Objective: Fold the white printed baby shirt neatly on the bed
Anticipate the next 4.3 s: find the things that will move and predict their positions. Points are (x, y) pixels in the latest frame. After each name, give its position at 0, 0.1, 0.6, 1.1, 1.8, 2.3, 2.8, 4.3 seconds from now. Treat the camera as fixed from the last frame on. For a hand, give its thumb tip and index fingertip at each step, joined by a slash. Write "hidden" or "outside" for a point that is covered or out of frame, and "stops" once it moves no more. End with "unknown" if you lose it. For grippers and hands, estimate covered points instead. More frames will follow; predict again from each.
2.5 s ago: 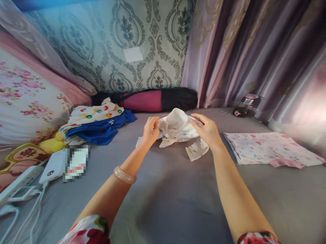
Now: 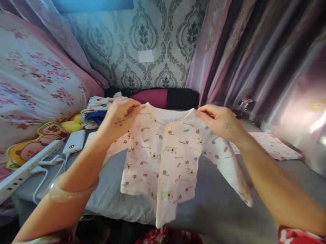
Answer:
white printed baby shirt: (164, 159) (164, 161) (165, 158) (168, 146) (168, 144) stops
left hand: (143, 108)/(143, 111) (148, 117)/(148, 121) (155, 130)/(155, 132) (158, 122)/(158, 125) (146, 126)/(143, 129) (133, 134)/(129, 136) (126, 130)/(126, 130) (150, 151)/(150, 153)
right hand: (196, 114)/(195, 116) (188, 121)/(188, 124) (182, 133)/(182, 135) (182, 125)/(183, 127) (194, 128)/(196, 133) (205, 143)/(208, 145) (212, 141)/(213, 142) (192, 157)/(184, 157)

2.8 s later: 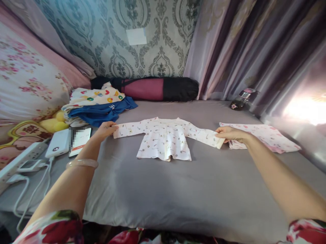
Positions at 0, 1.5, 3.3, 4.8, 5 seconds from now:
left hand: (119, 128)/(118, 128) (146, 152)/(147, 152) (195, 158)/(193, 161) (174, 146)/(167, 135) (175, 146)/(168, 136)
right hand: (212, 137)/(214, 137) (192, 156)/(184, 155) (194, 133)/(191, 135) (179, 119)/(178, 120) (179, 119)/(179, 119)

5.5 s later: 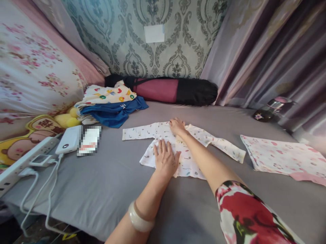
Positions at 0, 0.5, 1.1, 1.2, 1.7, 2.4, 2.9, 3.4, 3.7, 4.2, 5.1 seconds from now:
left hand: (179, 152)/(169, 142) (178, 152)/(168, 142) (153, 138)/(150, 141) (154, 138)/(151, 140) (153, 137)/(152, 137) (185, 148)/(190, 145) (191, 144)/(193, 143) (197, 139)/(201, 138) (199, 133)/(205, 130) (199, 130)/(200, 129) (203, 141)/(204, 135)
right hand: (171, 122)/(170, 123) (170, 122)/(169, 121) (179, 137)/(177, 131) (180, 147)/(179, 139) (175, 162)/(175, 149) (191, 152)/(197, 143) (210, 143)/(204, 140) (234, 149)/(232, 147) (238, 150)/(234, 148) (245, 138)/(239, 134) (244, 137)/(240, 134)

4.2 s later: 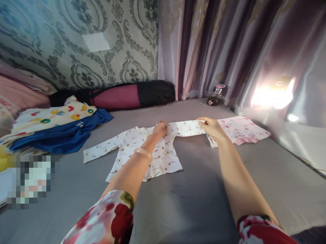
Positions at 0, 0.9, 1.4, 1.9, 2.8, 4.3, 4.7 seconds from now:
left hand: (165, 127)/(167, 125) (170, 136)/(171, 130) (176, 140)/(171, 127) (167, 141)/(164, 128) (139, 144)/(140, 130) (142, 142)/(143, 138) (143, 141)/(143, 137)
right hand: (199, 123)/(195, 121) (199, 122)/(197, 121) (175, 111)/(177, 110) (164, 117)/(162, 116) (142, 133)/(141, 134) (155, 137)/(160, 130) (160, 135)/(163, 128)

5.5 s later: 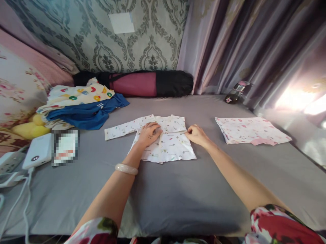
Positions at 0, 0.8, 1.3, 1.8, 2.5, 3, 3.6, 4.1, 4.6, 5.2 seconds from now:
left hand: (161, 131)/(161, 127) (160, 129)/(161, 126) (162, 131)/(160, 124) (164, 140)/(159, 130) (160, 145)/(159, 137) (156, 144)/(153, 135) (141, 136)/(143, 134) (116, 132)/(108, 133) (110, 122)/(107, 120) (131, 104)/(131, 104)
right hand: (187, 133)/(188, 134) (173, 125)/(173, 121) (165, 128)/(167, 121) (168, 142)/(167, 132) (166, 139)/(164, 133) (155, 135)/(154, 127) (146, 123)/(145, 123) (141, 124)/(142, 118) (140, 125)/(142, 119) (133, 129)/(140, 119)

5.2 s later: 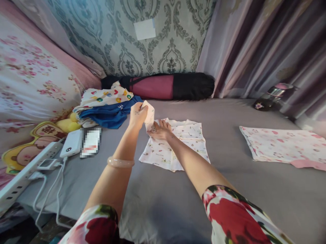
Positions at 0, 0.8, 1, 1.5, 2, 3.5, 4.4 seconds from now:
left hand: (147, 107)/(148, 108) (161, 122)/(163, 119) (154, 130)/(157, 124) (155, 132)/(157, 128) (162, 127)/(161, 124) (174, 132)/(172, 124) (164, 139)/(163, 131)

